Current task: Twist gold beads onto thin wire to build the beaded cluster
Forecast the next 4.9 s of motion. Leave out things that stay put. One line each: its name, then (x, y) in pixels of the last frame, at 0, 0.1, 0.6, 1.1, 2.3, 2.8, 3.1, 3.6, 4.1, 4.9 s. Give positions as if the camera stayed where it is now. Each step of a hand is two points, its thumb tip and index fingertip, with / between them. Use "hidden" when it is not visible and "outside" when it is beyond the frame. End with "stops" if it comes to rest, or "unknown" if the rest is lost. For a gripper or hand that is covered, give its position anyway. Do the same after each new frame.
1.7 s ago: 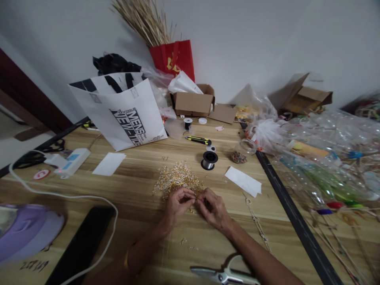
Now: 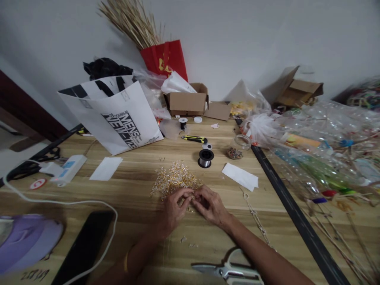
left hand: (189, 198)/(194, 193) (189, 198)/(195, 193) (189, 197)/(194, 192) (189, 197)/(193, 192) (187, 197)/(191, 192) (184, 192)/(187, 193) (182, 191)/(185, 192) (176, 185)/(178, 186) (175, 185)/(178, 186) (171, 199)/(173, 204)
right hand: (195, 201)/(195, 201) (195, 201)/(194, 203) (193, 204)/(193, 199) (194, 201)/(192, 202) (195, 201)/(192, 203) (197, 198)/(195, 201) (198, 195)/(197, 199) stops

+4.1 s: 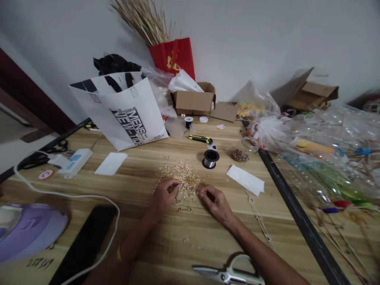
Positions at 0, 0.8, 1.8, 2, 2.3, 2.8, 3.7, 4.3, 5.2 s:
left hand: (179, 185)/(182, 186) (174, 198)/(176, 203) (176, 195)/(177, 197) (178, 193)/(177, 194) (179, 193)/(178, 192) (179, 192)/(181, 192) (182, 193)/(180, 193) (180, 188)/(178, 188) (192, 195)/(191, 194)

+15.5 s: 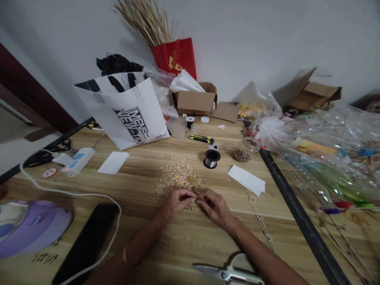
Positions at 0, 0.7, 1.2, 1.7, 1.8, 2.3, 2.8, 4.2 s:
left hand: (195, 200)/(197, 199) (196, 198)/(199, 201) (195, 198)/(196, 198) (194, 196)/(195, 198) (195, 196)/(195, 198) (195, 197)/(195, 199) (195, 197)/(195, 200) (188, 196)/(189, 198)
right hand: (199, 201)/(199, 203) (199, 203)/(199, 202) (198, 203)/(198, 202) (202, 201)/(200, 203) (204, 199)/(199, 202) (199, 203)/(200, 200) (200, 200)/(198, 202) (203, 195)/(203, 199)

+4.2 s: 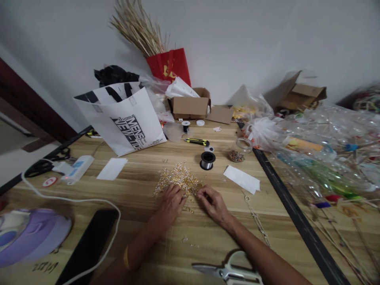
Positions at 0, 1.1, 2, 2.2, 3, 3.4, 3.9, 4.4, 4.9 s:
left hand: (186, 198)/(187, 200) (185, 190)/(186, 195) (190, 197)/(193, 198) (187, 200)/(192, 202) (182, 197)/(186, 200) (179, 193)/(182, 196) (180, 191)/(181, 194) (181, 191)/(182, 194) (187, 194)/(191, 192)

